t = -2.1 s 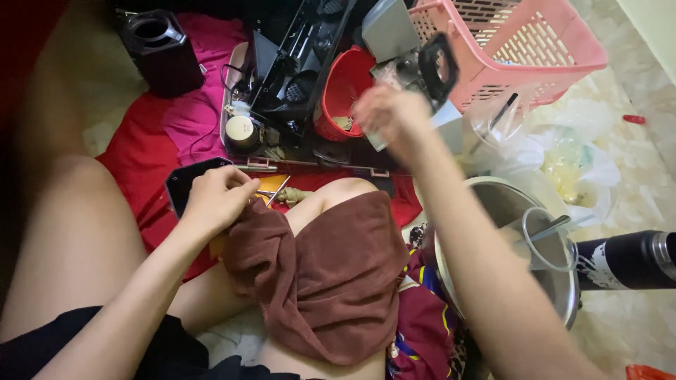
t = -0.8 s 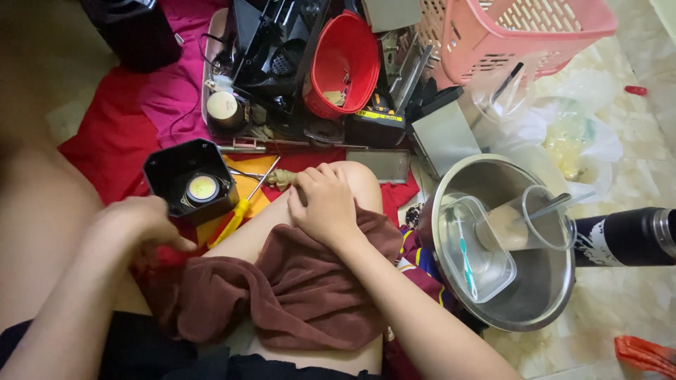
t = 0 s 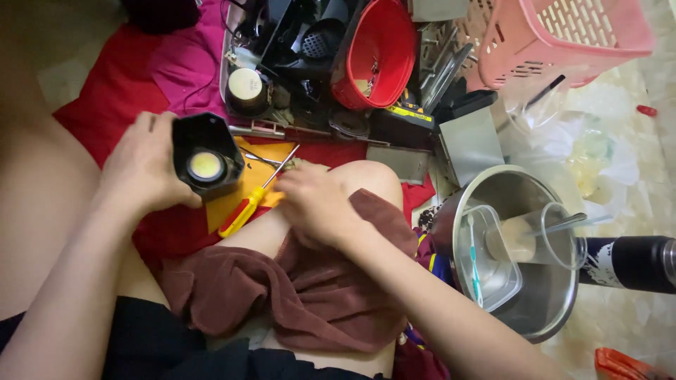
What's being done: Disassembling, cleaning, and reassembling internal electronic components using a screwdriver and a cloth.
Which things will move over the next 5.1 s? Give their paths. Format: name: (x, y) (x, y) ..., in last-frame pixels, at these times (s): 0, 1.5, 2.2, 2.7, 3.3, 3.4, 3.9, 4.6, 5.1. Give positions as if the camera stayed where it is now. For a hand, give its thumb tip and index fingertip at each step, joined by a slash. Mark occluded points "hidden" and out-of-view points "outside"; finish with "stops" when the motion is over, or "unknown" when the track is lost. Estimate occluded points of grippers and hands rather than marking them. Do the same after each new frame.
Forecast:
black speaker housing with driver: (203, 158) (242, 188) (230, 190) (229, 192) (230, 193) (232, 191) (232, 195) (234, 194) (235, 189)
yellow and red screwdriver: (254, 198) (329, 134) (282, 160) (280, 161) (275, 154) (276, 156) (279, 163) (280, 159) (284, 166)
left hand: (191, 205)/(172, 124) (225, 225)/(208, 139) (230, 228)/(211, 136) stops
right hand: (287, 203)/(278, 190) (321, 138)/(350, 115) (264, 164)/(284, 145) (262, 167)/(281, 147) (256, 164)/(275, 144) (255, 166)/(275, 147) (260, 169)/(280, 151) (261, 167)/(281, 146) (263, 170)/(286, 154)

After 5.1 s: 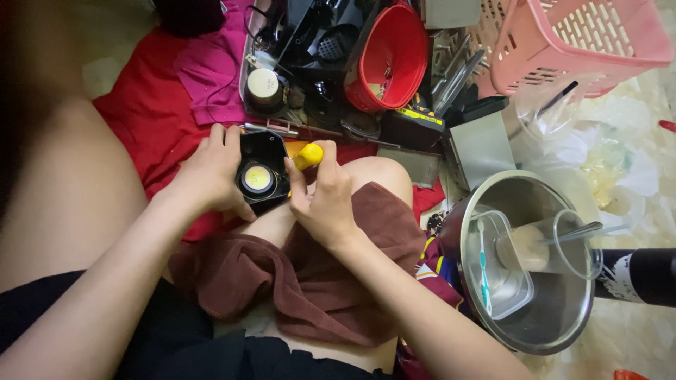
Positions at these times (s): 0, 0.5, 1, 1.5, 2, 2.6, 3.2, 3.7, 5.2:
black speaker housing with driver: (261, 171) (263, 167) (262, 169) (261, 167) (260, 166) (254, 157) (251, 159) (253, 158) (240, 156)
yellow and red screwdriver: (304, 159) (305, 171) (307, 165) (304, 167) (293, 136) (285, 112) (281, 108) (284, 117) (279, 122)
left hand: (248, 217)/(235, 130) (254, 217)/(239, 128) (253, 217)/(236, 127) (252, 216)/(237, 127) (251, 216)/(234, 125) (244, 209)/(226, 119) (247, 212)/(224, 117) (254, 211)/(230, 117) (292, 139)/(278, 122)
right hand: (284, 161)/(307, 147) (287, 171)/(306, 160) (293, 165)/(313, 152) (290, 170)/(310, 154) (274, 145)/(293, 124) (268, 116)/(283, 102) (271, 97)/(297, 90) (289, 134)/(278, 104) (289, 131)/(273, 111)

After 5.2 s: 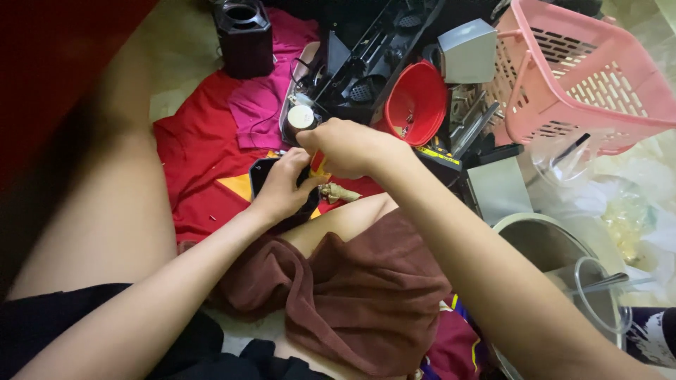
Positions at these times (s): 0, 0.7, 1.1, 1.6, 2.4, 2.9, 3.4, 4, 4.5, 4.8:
right hand: (325, 173)/(314, 157) (313, 173)/(325, 154) (316, 176)/(322, 159) (315, 162)/(316, 150) (328, 176)/(320, 154) (312, 161)/(325, 152) stops

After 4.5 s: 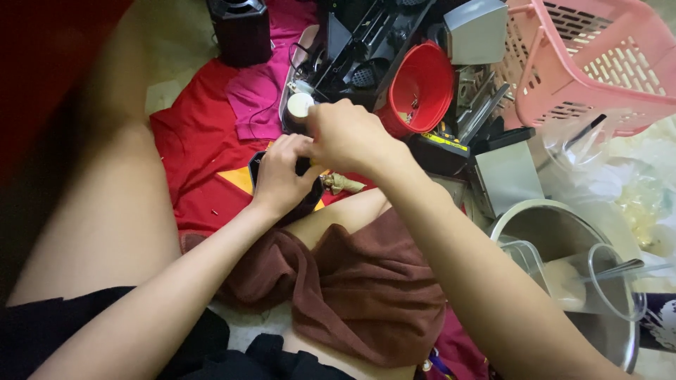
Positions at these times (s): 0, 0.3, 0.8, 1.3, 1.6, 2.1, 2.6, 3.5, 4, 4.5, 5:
yellow and red screwdriver: (317, 158) (316, 156) (318, 157) (317, 164) (317, 158) (322, 150) (320, 158) (317, 157) (320, 155) (321, 152) (320, 144)
left hand: (323, 170)/(313, 157) (325, 173)/(315, 156) (323, 177)/(314, 159) (320, 179)/(320, 156) (323, 176)/(317, 148) (332, 175)/(320, 152) (333, 177)/(315, 148) (326, 174)/(324, 139) (324, 174)/(319, 141) (280, 223)/(258, 141) (284, 230)/(271, 150)

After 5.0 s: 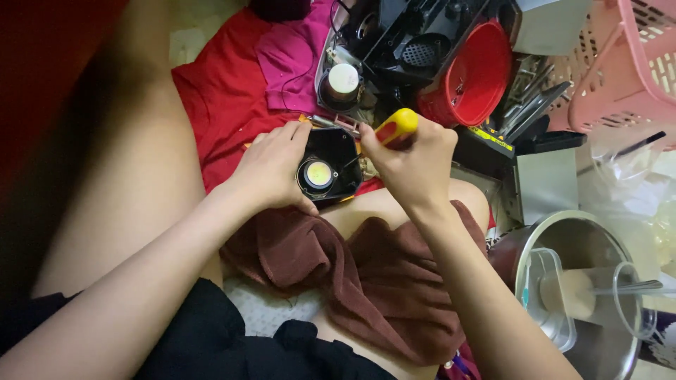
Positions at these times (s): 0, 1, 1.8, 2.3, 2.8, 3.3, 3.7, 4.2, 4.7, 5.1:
black speaker housing with driver: (327, 167) (329, 166) (330, 164) (329, 165) (329, 164) (329, 163) (324, 163) (317, 159) stops
yellow and red screwdriver: (382, 135) (372, 141) (380, 143) (384, 139) (381, 141) (373, 130) (373, 146) (376, 149) (374, 143) (374, 143)
left hand: (313, 217)/(307, 125) (313, 214)/(308, 122) (314, 212)/(309, 123) (314, 214)/(307, 122) (316, 214)/(308, 122) (313, 214)/(307, 122) (351, 168)/(362, 119) (348, 159)/(357, 145) (365, 159)/(364, 142) (367, 162)/(364, 141)
right hand: (362, 128)/(379, 142) (353, 137)/(367, 145) (362, 139)/(376, 150) (363, 135)/(378, 145) (361, 137)/(376, 145) (359, 146)/(369, 137) (362, 169)/(356, 144) (359, 150)/(379, 141) (372, 150)/(373, 137) (378, 142)/(380, 127)

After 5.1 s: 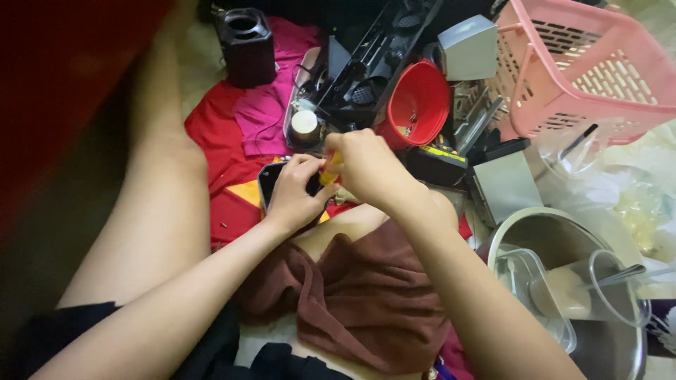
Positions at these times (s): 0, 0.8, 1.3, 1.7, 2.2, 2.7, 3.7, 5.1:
black speaker housing with driver: (290, 194) (291, 194) (291, 192) (291, 192) (292, 192) (292, 191) (300, 191) (306, 201)
yellow and red screwdriver: (330, 171) (326, 169) (328, 171) (325, 173) (326, 176) (326, 172) (333, 160) (427, 194)
left hand: (336, 190)/(329, 172) (333, 190)/(323, 175) (337, 188)/(324, 173) (334, 187)/(324, 172) (333, 189)/(325, 176) (332, 189)/(323, 176) (302, 232)/(289, 154) (364, 144)/(372, 150)
right hand: (332, 170)/(333, 158) (318, 160)/(342, 153) (323, 154)/(351, 152) (315, 149)/(345, 148) (320, 151)/(348, 156) (318, 168)/(338, 162) (315, 172)/(326, 164) (410, 184)/(410, 174)

